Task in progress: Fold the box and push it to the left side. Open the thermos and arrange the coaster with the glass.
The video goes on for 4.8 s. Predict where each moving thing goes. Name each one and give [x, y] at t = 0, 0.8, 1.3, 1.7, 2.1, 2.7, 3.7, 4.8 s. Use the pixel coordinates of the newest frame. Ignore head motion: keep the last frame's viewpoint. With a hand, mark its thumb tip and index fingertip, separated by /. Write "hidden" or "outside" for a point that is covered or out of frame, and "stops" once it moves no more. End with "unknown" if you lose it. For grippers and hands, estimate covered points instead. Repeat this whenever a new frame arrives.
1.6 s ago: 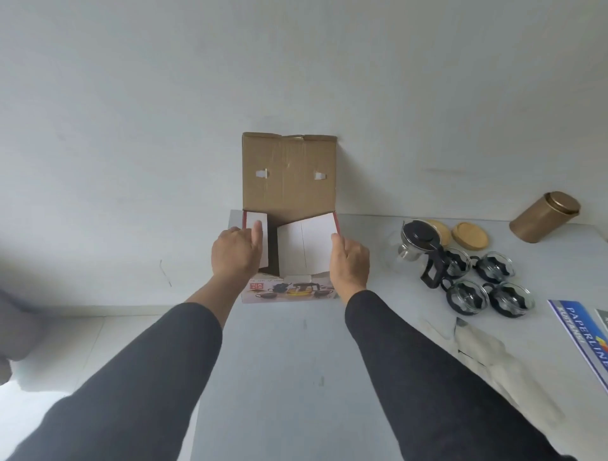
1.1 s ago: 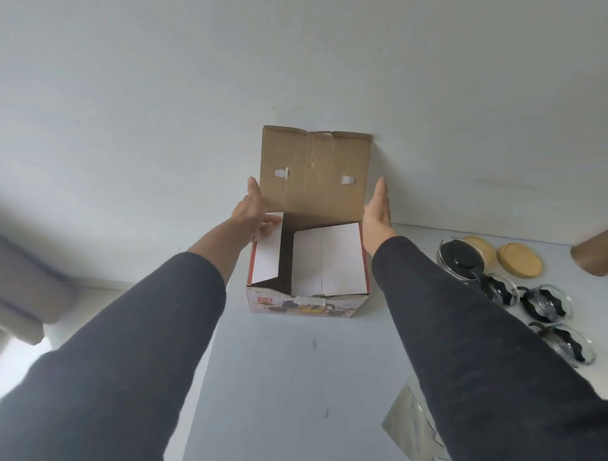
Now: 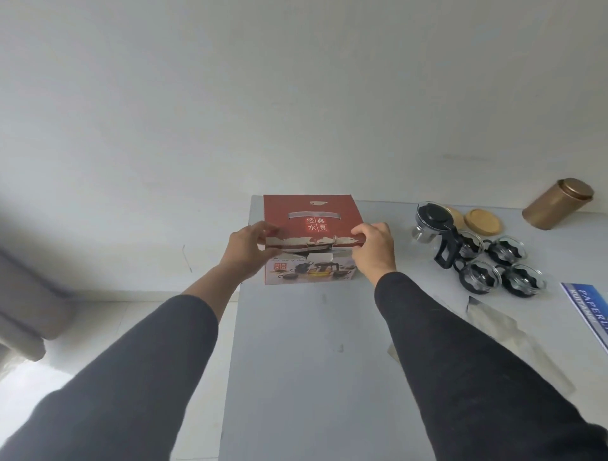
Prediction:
red cardboard box: [312, 238] [310, 238] [308, 236] [309, 224] [302, 200] [298, 204] stops
left hand: [279, 249]/[277, 228] [288, 251]/[283, 227] [289, 251]/[282, 226] [297, 236]/[291, 203] [289, 206]/[285, 176] [310, 209]/[295, 173] [532, 235]/[506, 198] [586, 225]/[554, 194]
right hand: [365, 248]/[354, 231] [334, 266]/[333, 265] [326, 257]/[334, 256] [323, 230]/[328, 205] [314, 202]/[316, 186] [343, 210]/[354, 191] [572, 221]/[577, 208] [589, 191]/[590, 178]

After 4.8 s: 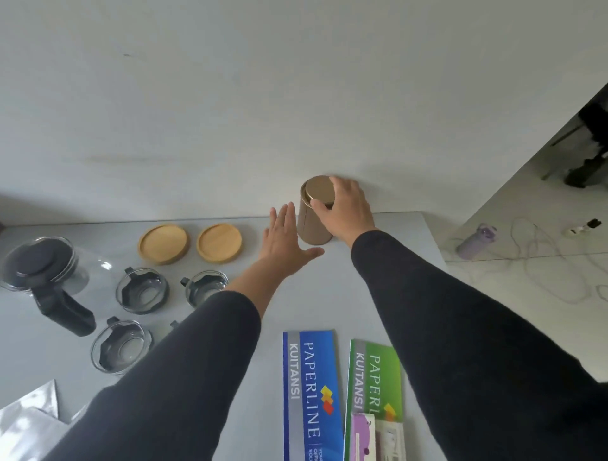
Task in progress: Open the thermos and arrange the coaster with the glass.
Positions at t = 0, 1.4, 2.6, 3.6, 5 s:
bronze thermos lid: [321, 190] [344, 243] [327, 272] hidden [327, 272]
round wooden coaster: [219, 242] [219, 242] [219, 242] [217, 239] [269, 317]
left hand: [320, 247]/[286, 202] [298, 272]/[284, 248] [224, 320]/[203, 291] [164, 380]/[141, 371] [163, 384]/[139, 373]
right hand: [315, 197]/[332, 175] [332, 242]/[355, 232] [287, 285]/[308, 256] [206, 259]/[216, 223] [227, 312]/[241, 260]

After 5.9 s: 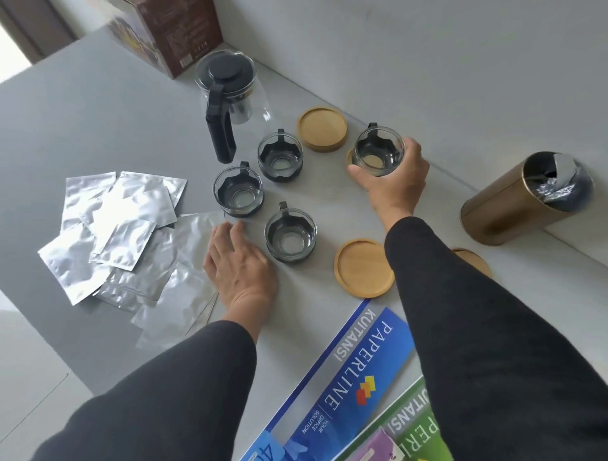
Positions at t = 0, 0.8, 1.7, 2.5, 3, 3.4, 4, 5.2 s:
round wooden coaster: [364, 268] [364, 268] [331, 207] [325, 211] stops
glass cup with black handle: [291, 236] [291, 236] [291, 236] [284, 234] [340, 205] [341, 201] [322, 197] [322, 197]
glass cup with black handle: [280, 157] [280, 157] [280, 157] [280, 157] [280, 157] [280, 157] [280, 157] [279, 202]
left hand: [245, 245]/[238, 222] [244, 244]/[238, 224] [244, 244]/[238, 224] [250, 245]/[239, 223] [247, 241]/[242, 223] [247, 240]/[242, 222] [205, 222]/[201, 198] [205, 213]/[202, 201]
right hand: [348, 166]/[396, 143] [335, 242]/[384, 198] [317, 226]/[333, 181] [251, 252]/[307, 204] [314, 217]/[364, 179] [314, 215]/[364, 172] [300, 160]/[334, 112] [244, 213]/[305, 160]

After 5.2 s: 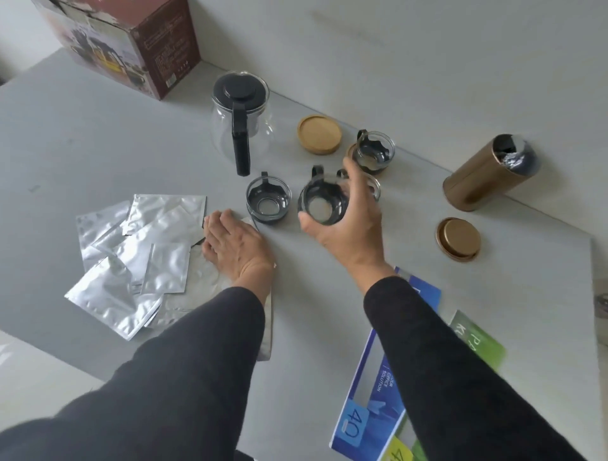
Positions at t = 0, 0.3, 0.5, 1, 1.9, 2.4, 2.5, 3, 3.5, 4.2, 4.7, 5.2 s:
round wooden coaster: [319, 134] [319, 134] [319, 134] [316, 132] [311, 137] [299, 175] stops
glass cup with black handle: [324, 201] [322, 249] [321, 250] [324, 252] [324, 252] [324, 252] [324, 252] [324, 252] [321, 249] [334, 118] [320, 123] [324, 126]
right hand: [300, 215]/[345, 162] [301, 263]/[337, 212] [299, 266]/[332, 214] [301, 143]/[323, 120] [300, 154]/[325, 119] [292, 192]/[306, 149] [291, 192]/[306, 148] [299, 235]/[335, 201] [291, 260]/[331, 223] [312, 133]/[335, 88] [307, 137]/[322, 93] [244, 178]/[277, 128]

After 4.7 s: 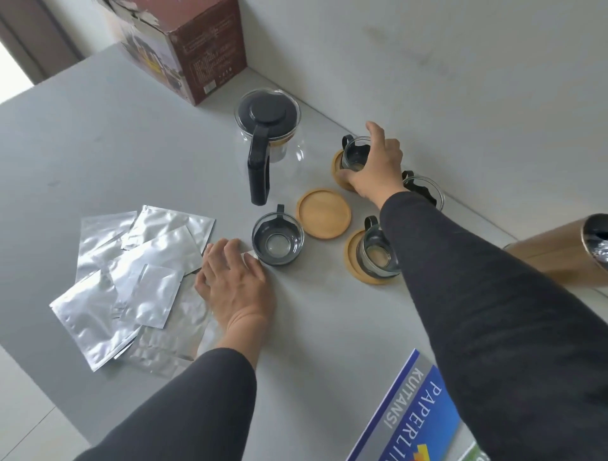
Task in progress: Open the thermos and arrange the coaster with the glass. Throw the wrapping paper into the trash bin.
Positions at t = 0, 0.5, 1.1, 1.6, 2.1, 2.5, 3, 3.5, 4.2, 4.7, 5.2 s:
glass cup with black handle: [277, 239] [277, 239] [304, 212] [326, 202] stops
bunch of silver foil wrappers: [143, 290] [143, 290] [143, 290] [143, 290] [143, 290] [171, 310] [162, 298] [166, 307] [148, 316] [150, 319] [182, 393]
left hand: [243, 256]/[241, 246] [246, 259]/[238, 246] [240, 261]/[237, 246] [239, 260]/[236, 245] [239, 256]/[235, 244] [169, 228]/[173, 216] [152, 283]/[110, 247] [150, 300]/[141, 273] [127, 292]/[134, 285] [129, 294]/[143, 281] [164, 351]/[190, 334]
right hand: [340, 171]/[367, 122] [245, 220]/[297, 166] [277, 227]/[332, 196] [302, 209]/[352, 186] [294, 246]/[330, 209] [260, 310]/[307, 304] [164, 325]/[227, 310] [159, 324]/[211, 307] [161, 325]/[195, 293] [174, 328]/[202, 296] [209, 410]/[254, 374]

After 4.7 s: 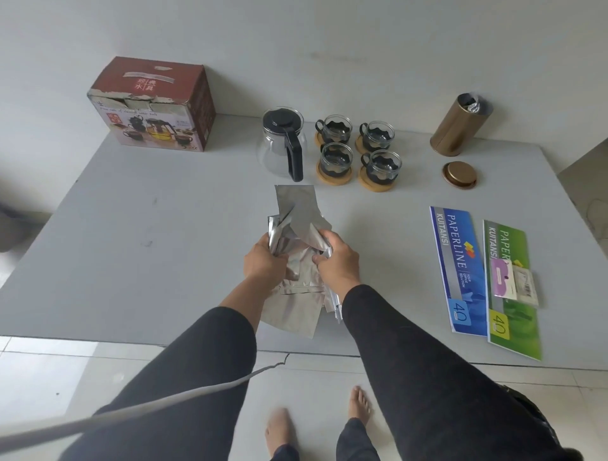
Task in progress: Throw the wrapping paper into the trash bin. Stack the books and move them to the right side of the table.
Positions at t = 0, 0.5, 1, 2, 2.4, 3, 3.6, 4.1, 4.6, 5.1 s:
bunch of silver foil wrappers: [300, 261] [366, 250] outside [524, 453] [522, 449] [522, 449] hidden hidden hidden hidden
green receipt book: [511, 288] [511, 288] [511, 288] [511, 288] [511, 288] [511, 288] [511, 288] [445, 282] [432, 279] [401, 278]
blue receipt book: [460, 270] [460, 270] [460, 270] [460, 270] [460, 270] [460, 270] [460, 270] [460, 270] [416, 263] [424, 269]
small purple and white packet: [514, 281] [514, 281] [514, 281] [514, 281] [514, 281] [514, 281] [514, 281] [515, 282] [505, 272] [463, 270]
left hand: [278, 255]/[283, 242] [340, 242]/[346, 227] [606, 343]/[602, 322] [518, 438]/[503, 415] [529, 425]/[501, 407] outside [535, 284]/[506, 284] [512, 267]/[487, 278] [491, 267]/[477, 268] [454, 265]/[443, 270]
right hand: [317, 257]/[318, 232] [384, 247]/[389, 221] outside outside/[544, 455] [544, 441]/[544, 437] outside [600, 317]/[593, 315] [531, 278]/[532, 283] [503, 268]/[504, 273] [475, 264]/[472, 266]

